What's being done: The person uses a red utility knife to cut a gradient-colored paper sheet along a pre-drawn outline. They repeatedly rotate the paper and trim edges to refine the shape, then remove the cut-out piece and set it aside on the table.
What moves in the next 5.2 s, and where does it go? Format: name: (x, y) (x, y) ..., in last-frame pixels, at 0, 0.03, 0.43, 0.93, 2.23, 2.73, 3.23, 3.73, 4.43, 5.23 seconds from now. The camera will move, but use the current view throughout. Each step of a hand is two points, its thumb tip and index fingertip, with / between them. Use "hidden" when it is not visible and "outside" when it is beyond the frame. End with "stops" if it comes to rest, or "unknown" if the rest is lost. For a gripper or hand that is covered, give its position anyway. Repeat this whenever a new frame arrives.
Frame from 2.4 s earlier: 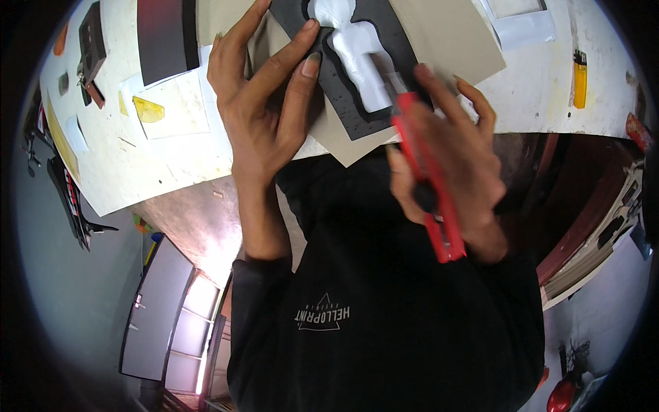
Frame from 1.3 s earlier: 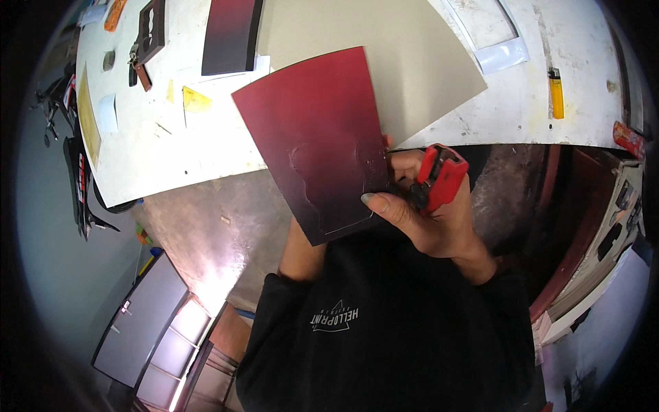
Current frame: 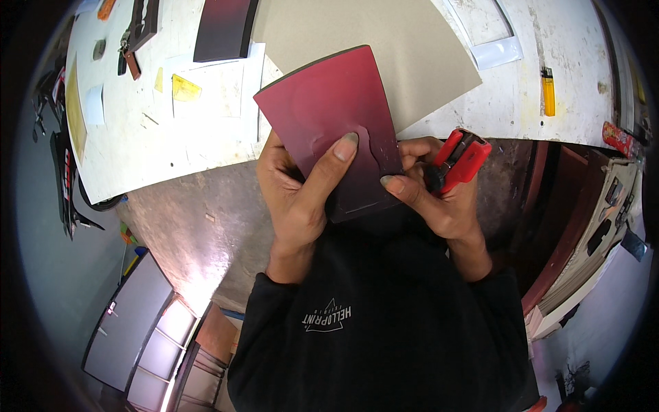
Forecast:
red utility knife: (458, 163) (459, 163) (512, 146) (508, 156) (433, 140) (433, 140) (437, 139) (473, 142) (426, 139) (433, 132)
black foam cutout block faced with red gradient paper: (335, 134) (335, 134) (340, 107) (339, 91) (341, 92) (343, 93) (344, 93) (343, 87) (351, 93) (350, 93)
left hand: (349, 144)/(330, 118) (350, 145)/(330, 118) (345, 132)/(360, 112) (354, 129)/(341, 91) (365, 122)/(359, 96) (365, 121)/(358, 98) (364, 121)/(357, 100) (376, 125)/(347, 88) (374, 114)/(367, 61) (369, 115)/(353, 66)
right hand: (387, 183)/(392, 155) (388, 183)/(393, 155) (492, 126)/(466, 113) (546, 152)/(495, 122) (420, 151)/(413, 124) (423, 146)/(414, 123) (428, 143)/(415, 119) (460, 178)/(487, 117) (411, 143)/(406, 113) (414, 134)/(407, 104)

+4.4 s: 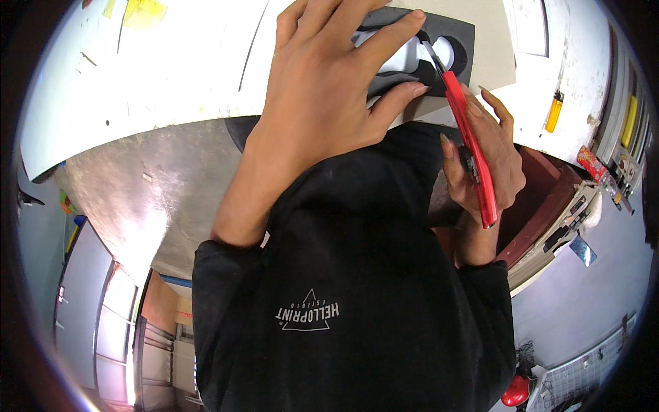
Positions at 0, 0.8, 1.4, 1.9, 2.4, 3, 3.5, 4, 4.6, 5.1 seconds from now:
red utility knife: (468, 134) (478, 129) (474, 130) (466, 130) (467, 132) (475, 134) (501, 139) (514, 100) (494, 121) (434, 112)
black foam cutout block faced with red gradient paper: (396, 54) (395, 53) (396, 54) (396, 54) (397, 54) (397, 54) (396, 55) (397, 18) (414, 18) (398, 24)
left hand: (414, 86)/(437, 25) (409, 86)/(414, 23) (409, 86)/(412, 23) (409, 85)/(414, 21) (409, 85)/(414, 21) (409, 85)/(410, 22) (410, 87)/(414, 23) (363, 54)/outside (348, 35)/outside (340, 43)/(357, 8)
right hand: (441, 129)/(464, 101) (446, 120)/(465, 92) (446, 120)/(466, 94) (442, 120)/(462, 94) (444, 122)/(465, 94) (448, 123)/(469, 98) (472, 133)/(502, 98) (509, 117)/(521, 73) (458, 144)/(503, 90) (408, 129)/(439, 76)

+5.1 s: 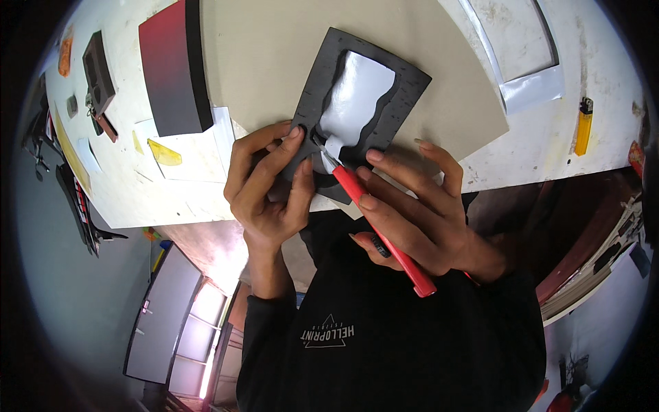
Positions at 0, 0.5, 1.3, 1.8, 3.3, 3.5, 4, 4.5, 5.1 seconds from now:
red utility knife: (375, 220) (373, 220) (534, 208) (496, 222) (378, 228) (377, 229) (369, 226) (372, 229) (426, 247)
black foam cutout block faced with red gradient paper: (350, 113) (346, 112) (236, 135) (265, 147) (340, 108) (338, 109) (340, 109) (339, 110) (344, 115)
left hand: (304, 158)/(298, 130) (300, 158)/(289, 128) (223, 211)/(250, 138) (258, 214)/(286, 159) (327, 155)/(313, 140) (327, 156)/(313, 140) (328, 154)/(312, 139) (328, 154)/(313, 140) (321, 159)/(307, 141)
right hand: (361, 232)/(367, 195) (355, 225)/(371, 183) (537, 274)/(555, 202) (494, 269)/(518, 186) (359, 231)/(377, 199) (356, 229)/(374, 199) (356, 224)/(373, 202) (359, 230)/(368, 202) (392, 252)/(427, 222)

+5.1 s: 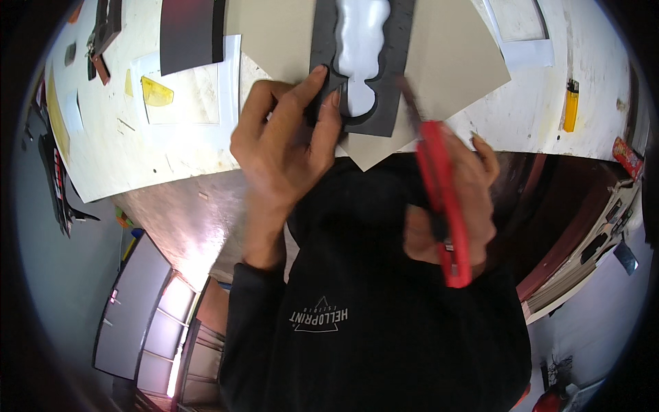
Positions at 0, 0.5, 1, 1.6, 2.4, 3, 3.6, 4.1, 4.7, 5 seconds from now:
red utility knife: (441, 185) (393, 176) (385, 162) (387, 157) (386, 157) (387, 157) (397, 168) (400, 179) (400, 178) (396, 169)
black foam cutout block faced with red gradient paper: (360, 54) (381, 71) (373, 70) (374, 71) (373, 72) (375, 70) (375, 74) stops
left hand: (328, 98)/(320, 70) (356, 145)/(305, 59) (354, 139)/(295, 58) (353, 137)/(296, 56) (356, 137)/(309, 59) (355, 135)/(330, 69) (347, 135)/(323, 72) (345, 139)/(322, 75) (348, 141)/(329, 76) (350, 143)/(332, 79)
right hand: (398, 200)/(445, 149) (372, 187)/(382, 146) (363, 171)/(368, 133) (364, 166)/(370, 127) (369, 162)/(370, 127) (371, 159)/(369, 126) (379, 170)/(373, 132) (381, 178)/(376, 139) (370, 180)/(371, 126) (362, 179)/(365, 120)

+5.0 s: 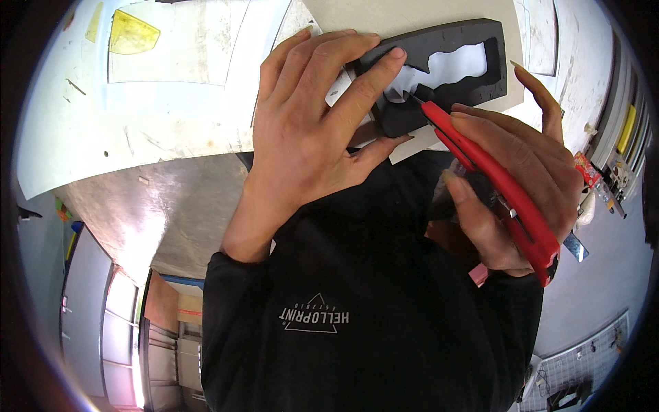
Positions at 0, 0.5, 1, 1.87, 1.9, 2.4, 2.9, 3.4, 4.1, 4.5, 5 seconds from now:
red utility knife: (492, 180) (563, 163) (553, 163) (476, 135) (474, 134) (469, 133) (468, 124) (469, 126) (506, 160) (472, 144) (460, 129)
black foam cutout block faced with red gradient paper: (435, 74) (438, 75) (421, 44) (403, 67) (402, 67) (405, 73) (403, 65) (402, 65) (408, 65) (444, 91) (448, 86)
left hand: (381, 133)/(398, 62) (387, 135)/(397, 65) (417, 176)/(447, 157) (397, 103)/(422, 41) (398, 103)/(422, 41) (396, 108)/(422, 48) (397, 102)/(420, 41) (397, 99)/(424, 42) (416, 100)/(421, 40) (412, 96)/(418, 45) (421, 89)/(436, 31)
right hand: (447, 183)/(459, 124) (541, 190)/(552, 114) (557, 178)/(563, 141) (440, 138)/(477, 105) (440, 137)/(475, 102) (441, 134)/(471, 102) (439, 123)/(469, 94) (440, 122)/(472, 93) (476, 164)/(518, 132) (433, 146)/(495, 117) (428, 133)/(472, 95)

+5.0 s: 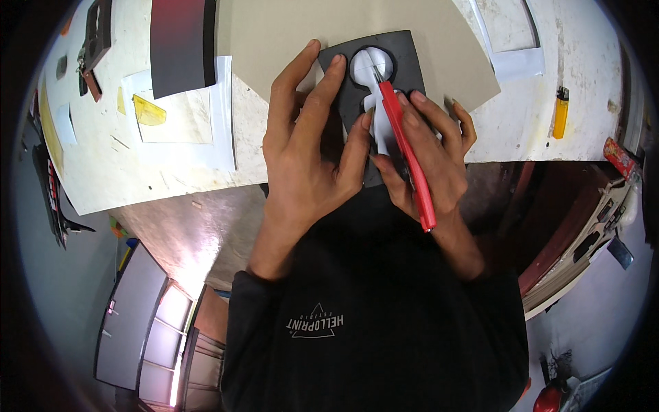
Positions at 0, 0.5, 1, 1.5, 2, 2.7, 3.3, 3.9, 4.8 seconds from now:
red utility knife: (404, 144) (399, 145) (402, 151) (405, 168) (407, 179) (422, 175) (389, 168) (380, 169) (380, 167)
black foam cutout block faced with red gradient paper: (379, 106) (379, 106) (380, 108) (381, 112) (382, 111) (378, 118) (351, 118) stops
left hand: (356, 116)/(341, 61) (356, 113)/(343, 62) (354, 102)/(345, 57) (361, 105)/(350, 59) (356, 103)/(349, 59) (360, 112)/(317, 71) (333, 104)/(322, 52) (320, 107)/(325, 55) (319, 107)/(322, 57)
right hand: (376, 154)/(404, 107) (376, 147)/(397, 110) (381, 152)/(401, 116) (388, 171)/(408, 137) (387, 185)/(405, 152) (386, 182)/(426, 135) (363, 179)/(379, 135) (350, 178)/(375, 136) (350, 180)/(376, 130)

